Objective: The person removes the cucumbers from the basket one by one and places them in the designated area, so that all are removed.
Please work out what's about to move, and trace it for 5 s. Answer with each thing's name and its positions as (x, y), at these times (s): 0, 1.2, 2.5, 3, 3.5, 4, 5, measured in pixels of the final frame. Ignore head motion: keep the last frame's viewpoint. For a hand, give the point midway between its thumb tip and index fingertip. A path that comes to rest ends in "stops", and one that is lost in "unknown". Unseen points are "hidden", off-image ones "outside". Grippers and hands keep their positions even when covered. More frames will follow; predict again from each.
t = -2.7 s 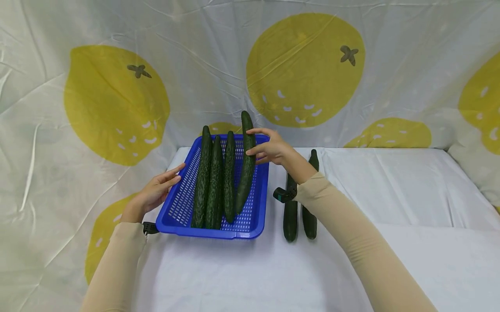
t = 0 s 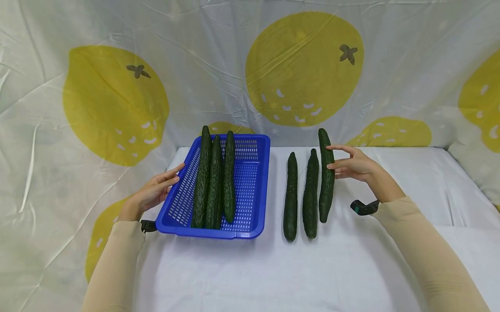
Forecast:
curved dark green cucumber: (328, 175) (333, 193) (329, 194) (330, 195) (321, 190) stops
right hand: (323, 156) (326, 173) (326, 175) (325, 173) (321, 160) (307, 145) (267, 134)

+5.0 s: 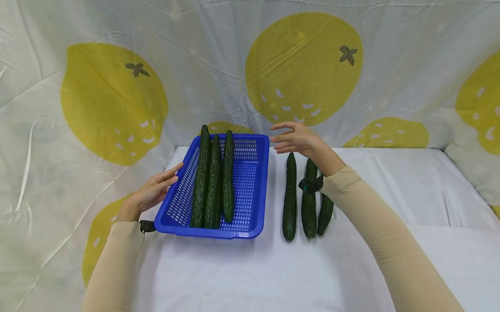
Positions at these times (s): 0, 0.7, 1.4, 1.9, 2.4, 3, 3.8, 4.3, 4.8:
right hand: (267, 134) (239, 142) (223, 151) (220, 158) (217, 162) (217, 165) (219, 165) (219, 162) (225, 153)

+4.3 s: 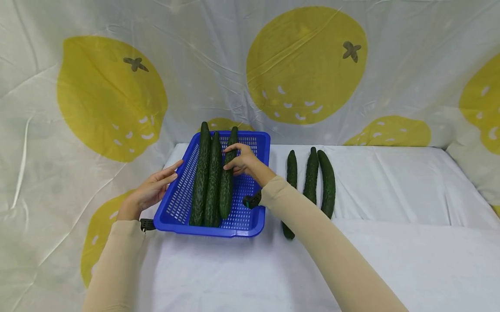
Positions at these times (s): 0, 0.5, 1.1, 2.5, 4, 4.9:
tapered dark green cucumber: (227, 174) (231, 167) (236, 160) (274, 167) (320, 179) (336, 185)
right hand: (219, 159) (225, 151) (232, 142) (270, 145) (314, 158) (329, 165)

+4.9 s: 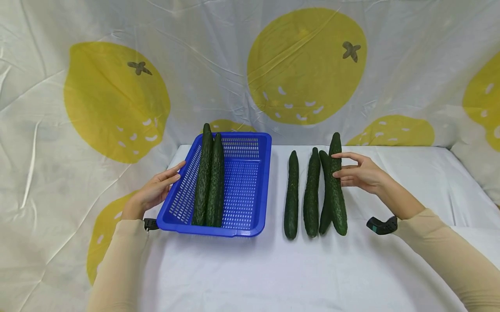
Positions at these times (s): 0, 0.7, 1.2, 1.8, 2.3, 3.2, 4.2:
tapered dark green cucumber: (336, 185) (342, 185) (344, 188) (345, 189) (344, 189) (347, 192) (347, 193)
right hand: (329, 164) (336, 168) (338, 170) (339, 172) (339, 174) (342, 175) (345, 170)

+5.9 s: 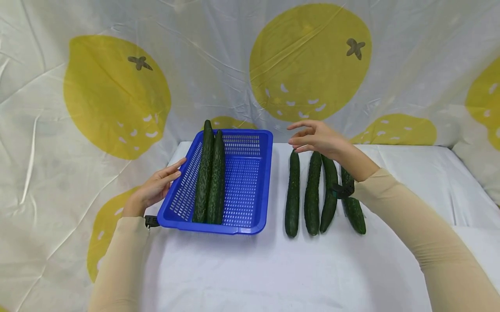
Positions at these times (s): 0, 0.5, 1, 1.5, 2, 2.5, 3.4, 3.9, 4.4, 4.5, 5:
straight bumpy green cucumber: (217, 179) (217, 179) (217, 179) (217, 179) (217, 179) (217, 179) (216, 180) (217, 180) (219, 180) (220, 180) (226, 174)
right hand: (284, 134) (260, 135) (237, 145) (223, 152) (213, 157) (208, 160) (205, 165) (207, 165) (212, 163) (212, 161) (220, 149)

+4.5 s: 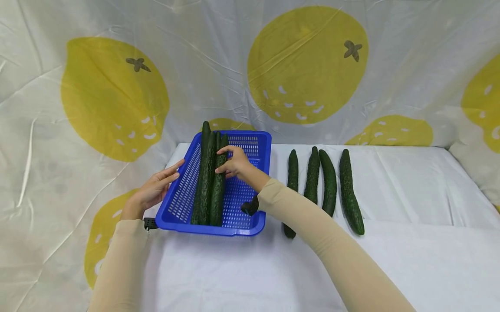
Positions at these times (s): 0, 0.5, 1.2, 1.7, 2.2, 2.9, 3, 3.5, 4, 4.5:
straight bumpy green cucumber: (219, 181) (224, 175) (241, 161) (256, 166) (274, 170) (308, 178) (313, 178) (338, 178) (355, 181) (366, 184)
right hand: (211, 162) (219, 150) (235, 141) (250, 143) (268, 146) (302, 152) (308, 153) (332, 154) (349, 158) (359, 163)

